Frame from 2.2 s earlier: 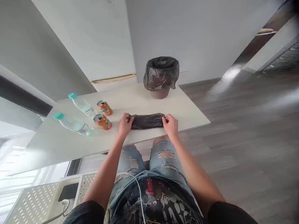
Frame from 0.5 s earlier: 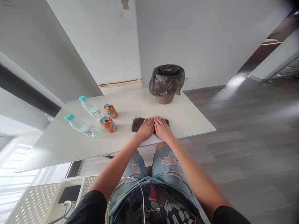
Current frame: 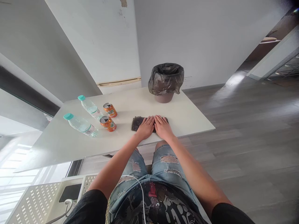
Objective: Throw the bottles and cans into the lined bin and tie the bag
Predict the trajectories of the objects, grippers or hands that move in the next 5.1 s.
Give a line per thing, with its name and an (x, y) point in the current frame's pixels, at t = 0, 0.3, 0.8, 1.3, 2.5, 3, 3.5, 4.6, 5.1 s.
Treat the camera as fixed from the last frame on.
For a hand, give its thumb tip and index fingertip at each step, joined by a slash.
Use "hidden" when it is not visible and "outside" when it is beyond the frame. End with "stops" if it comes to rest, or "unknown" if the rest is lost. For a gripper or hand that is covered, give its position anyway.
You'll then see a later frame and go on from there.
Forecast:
left hand: (154, 125)/(155, 118) (154, 126)/(155, 119) (154, 126)/(155, 118) (154, 126)/(155, 118) (135, 121)/(135, 115) (136, 124)/(137, 122) (134, 123)/(136, 120) (141, 144)/(145, 143) (139, 136)/(141, 136)
right hand: (155, 124)/(154, 117) (155, 124)/(154, 117) (155, 124)/(154, 117) (156, 124)/(156, 117) (160, 123)/(162, 112) (164, 131)/(161, 130) (156, 148)/(153, 144) (160, 141)/(155, 141) (155, 137)/(151, 136)

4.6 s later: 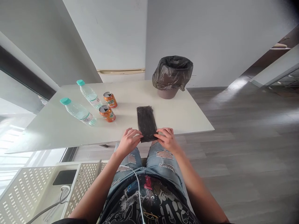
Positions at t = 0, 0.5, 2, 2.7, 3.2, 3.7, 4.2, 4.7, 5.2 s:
left hand: (139, 138)/(144, 137) (139, 130)/(141, 130) (138, 127)/(137, 126) (136, 126)/(135, 124) (136, 125)/(136, 123) (136, 125)/(137, 123) (137, 131)/(140, 127) (138, 129)/(140, 128) (138, 120)/(139, 120)
right hand: (159, 136)/(154, 136) (155, 132)/(151, 130) (150, 128)/(152, 125) (147, 124)/(151, 117) (149, 123)/(150, 121) (150, 125)/(147, 123) (144, 132)/(142, 125) (147, 130)/(145, 125) (149, 123)/(148, 118)

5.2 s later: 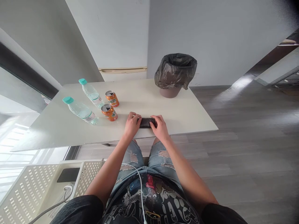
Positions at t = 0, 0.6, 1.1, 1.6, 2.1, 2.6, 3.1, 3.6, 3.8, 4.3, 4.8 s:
folded black plastic bag: (147, 123) (141, 124) (141, 124) (141, 124) (141, 124) (140, 123) (141, 123) (142, 123) stops
left hand: (140, 118)/(141, 118) (137, 120)/(137, 118) (138, 120)/(136, 118) (139, 120)/(136, 118) (138, 119)/(136, 118) (138, 119)/(135, 118) stops
right hand: (151, 122)/(151, 117) (142, 127)/(136, 119) (143, 129)/(139, 119) (144, 129)/(140, 120) (143, 129)/(140, 120) (144, 116)/(149, 105) (142, 118)/(148, 109) (143, 117)/(150, 109) (145, 117)/(152, 109) (153, 116)/(160, 109) (152, 115)/(151, 108)

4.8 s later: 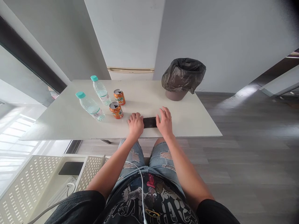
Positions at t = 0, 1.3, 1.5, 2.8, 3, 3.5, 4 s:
folded black plastic bag: (149, 123) (210, 121) (208, 120) (193, 127) stops
small mauve waste bin: (180, 84) (180, 84) (180, 84) (175, 88) (162, 94) (142, 103) (140, 102)
black bin liner: (184, 75) (184, 75) (184, 75) (179, 78) (165, 85) (139, 94) (128, 90)
left hand: (141, 117)/(139, 117) (140, 117)/(139, 116) (140, 117)/(139, 116) (142, 119)/(140, 120) (141, 119)/(141, 121) (144, 124)/(144, 128) (142, 126)/(143, 129)
right hand: (158, 115)/(157, 108) (204, 123)/(211, 121) (202, 122)/(208, 120) (180, 78)/(179, 75) (167, 87)/(166, 86) (150, 102)/(148, 99) (90, 99)/(86, 99)

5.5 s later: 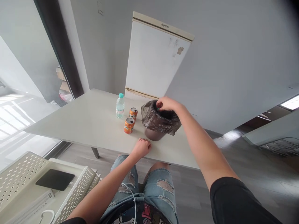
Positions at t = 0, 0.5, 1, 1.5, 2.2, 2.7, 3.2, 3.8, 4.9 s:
clear bottle with teal cap: (121, 106) (121, 106) (120, 106) (122, 103) (172, 112) (171, 114) stops
orange soda can: (129, 126) (129, 126) (129, 126) (129, 126) (129, 126) (129, 126) (129, 124) (166, 112) hidden
orange soda can: (133, 114) (133, 114) (133, 114) (133, 114) (133, 114) (133, 114) (133, 114) (133, 114) (129, 105)
right hand: (160, 111)/(157, 109) (158, 99)/(156, 98) (119, 99)/(116, 93) (126, 98)/(121, 96) (178, 104)/(177, 103) (148, 106)/(144, 106) (130, 124)/(127, 121) (166, 113)/(165, 109) (137, 105)/(134, 100)

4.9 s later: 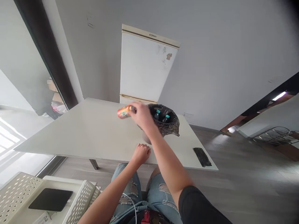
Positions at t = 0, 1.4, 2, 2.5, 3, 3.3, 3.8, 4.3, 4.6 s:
black bin liner: (163, 121) (182, 116) (201, 119) (183, 114) (185, 113) (181, 113) (199, 111) (209, 114) (205, 114)
orange soda can: (125, 112) (165, 121) (165, 121) hidden hidden hidden hidden hidden hidden
left hand: (148, 149)/(148, 154) (133, 106)/(131, 109) (149, 104)/(145, 108) (139, 96)/(138, 100) (131, 92)/(135, 97) (140, 106)/(143, 109) (154, 94)/(155, 97) (170, 100)/(169, 103) (172, 108)/(172, 103)
right hand: (133, 111)/(129, 107) (190, 118)/(191, 120) (195, 114)/(190, 118) (193, 114)/(191, 117) (199, 109)/(196, 111) (187, 121)/(181, 118) (194, 105)/(191, 108) (180, 105)/(180, 102) (176, 100)/(178, 101)

